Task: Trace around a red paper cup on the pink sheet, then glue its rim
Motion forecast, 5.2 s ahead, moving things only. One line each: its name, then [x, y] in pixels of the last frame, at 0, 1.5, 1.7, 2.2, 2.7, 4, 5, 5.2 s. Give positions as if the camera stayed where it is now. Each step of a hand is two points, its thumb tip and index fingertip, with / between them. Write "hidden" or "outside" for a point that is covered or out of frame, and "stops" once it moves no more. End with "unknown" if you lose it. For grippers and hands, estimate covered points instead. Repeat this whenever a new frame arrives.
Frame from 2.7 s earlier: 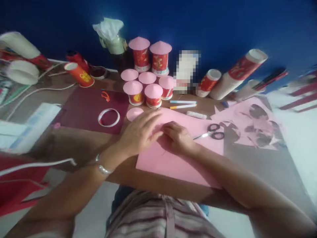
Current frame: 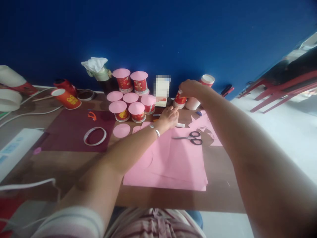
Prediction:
red paper cup with gold pattern: [181, 99] [164, 133] [161, 134] [156, 128] [154, 128] [164, 139] stops
left hand: [176, 116]/[176, 115] [171, 141]/[168, 126] [168, 142]/[163, 129] [164, 133]/[157, 129] [157, 129]/[157, 123] [157, 129]/[161, 123] [157, 122]/[157, 123] [156, 123]/[157, 124]
right hand: [179, 96]/[181, 91] [171, 119]/[167, 111] [177, 116]/[175, 115] [176, 116]/[176, 117] [166, 119]/[165, 120] [163, 120]/[164, 120] [167, 117]/[163, 122] [167, 117]/[164, 123]

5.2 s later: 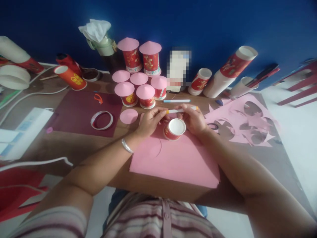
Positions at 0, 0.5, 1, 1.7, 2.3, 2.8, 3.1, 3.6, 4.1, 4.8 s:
red paper cup with gold pattern: [175, 129] [175, 129] [175, 129] [175, 129] [175, 129] [175, 129] [175, 129] [175, 129] [174, 131] [163, 113]
white marker with orange end: [181, 110] [181, 111] [184, 111] [181, 112] [185, 112] [183, 113] [229, 81] [194, 99] [196, 98] [196, 102]
orange marker cap: [167, 112] [168, 113] [170, 114] [167, 113] [172, 113] [169, 114] [161, 108] [170, 117] hidden hidden
left hand: [168, 110]/[168, 112] [167, 113]/[169, 113] [168, 113]/[169, 116] [165, 114]/[165, 116] [168, 113]/[165, 121] [167, 113]/[165, 121] [161, 106]/[159, 117] [163, 117]/[168, 111] [171, 147]/[181, 119] [161, 111]/[167, 110]
right hand: [182, 104]/[177, 111] [183, 104]/[180, 109] [186, 101]/[185, 111] [188, 97]/[184, 108] [189, 97]/[187, 108] [186, 101]/[184, 108] [232, 70]/[228, 88] [187, 100]/[186, 99] [187, 104]/[185, 101] [192, 106]/[185, 103]

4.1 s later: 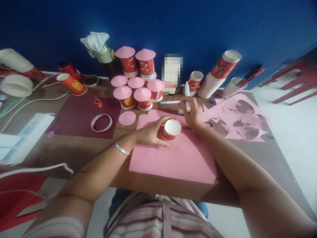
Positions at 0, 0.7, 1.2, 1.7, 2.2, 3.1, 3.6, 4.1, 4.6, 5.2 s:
red paper cup with gold pattern: [171, 130] [159, 113] [163, 112] [162, 113] [165, 117] [163, 114] [165, 120] [166, 115] [165, 110] [164, 110]
white marker with orange end: [188, 97] [189, 101] [192, 108] [194, 117] [188, 115] [186, 116] [182, 115] [178, 128] [180, 127] [185, 121]
left hand: [169, 145]/[176, 118] [158, 111]/[163, 110] [164, 118]/[166, 111] [158, 107]/[165, 115] [166, 123]/[165, 120] [167, 119]/[169, 113] [168, 128]/[174, 116] [160, 109]/[169, 115] [166, 121]/[171, 111] [167, 124]/[169, 109]
right hand: [182, 103]/[180, 101] [185, 105]/[179, 103] [198, 106]/[189, 105] [194, 109]/[194, 120] [182, 121]/[180, 113] [175, 122]/[175, 110] [173, 123]/[172, 110] [172, 128]/[170, 124] [178, 125]/[173, 124] [174, 122]/[180, 117]

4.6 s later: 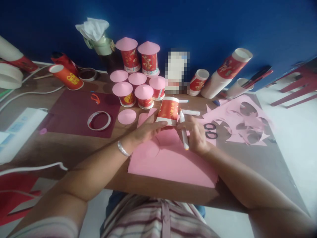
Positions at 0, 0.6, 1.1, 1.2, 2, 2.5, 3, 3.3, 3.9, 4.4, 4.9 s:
white marker with orange end: [184, 130] [190, 123] [199, 127] [200, 131] [192, 135] [200, 136] [196, 140] [194, 140] stops
left hand: [170, 122]/[174, 112] [170, 125]/[173, 110] [177, 127]/[168, 109] [177, 127]/[167, 107] [180, 132]/[172, 109] [174, 126]/[169, 109] [175, 130]/[170, 109] [175, 130]/[170, 108] [176, 130]/[171, 109] [175, 131]/[171, 110] [175, 132]/[171, 110]
right hand: [181, 126]/[177, 126] [177, 123]/[184, 119] [192, 124]/[183, 115] [193, 127]/[180, 117] [180, 131]/[178, 126] [183, 128]/[183, 128] [180, 130]/[180, 132] stops

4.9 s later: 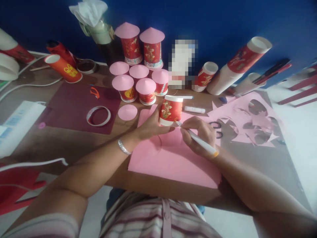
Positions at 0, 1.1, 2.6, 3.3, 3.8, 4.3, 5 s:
white marker with orange end: [198, 139] [199, 142] [204, 129] [188, 85] [196, 82] [218, 135] [197, 139]
left hand: [179, 131]/[174, 106] [179, 129]/[174, 104] [179, 125]/[173, 106] stops
right hand: [182, 127]/[183, 130] [182, 129]/[182, 133] [190, 124]/[183, 121] [188, 83]/[182, 83] [189, 82]/[184, 78] [195, 124]/[187, 124] [180, 128]/[181, 129]

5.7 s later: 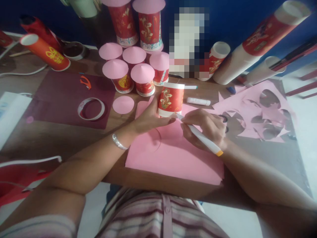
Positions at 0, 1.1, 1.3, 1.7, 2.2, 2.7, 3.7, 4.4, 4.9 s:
left hand: [180, 120]/[172, 90] [181, 120]/[173, 94] [181, 120]/[173, 94] [181, 120]/[174, 94] [181, 121]/[175, 94] [184, 119]/[176, 97] [182, 120]/[175, 94] stops
right hand: [183, 122]/[179, 124] [185, 120]/[183, 123] [184, 120]/[183, 124] [184, 120]/[182, 124] [183, 120]/[181, 123] [187, 116]/[185, 121] [183, 119]/[182, 123] [187, 118]/[184, 124] [185, 120]/[183, 126]

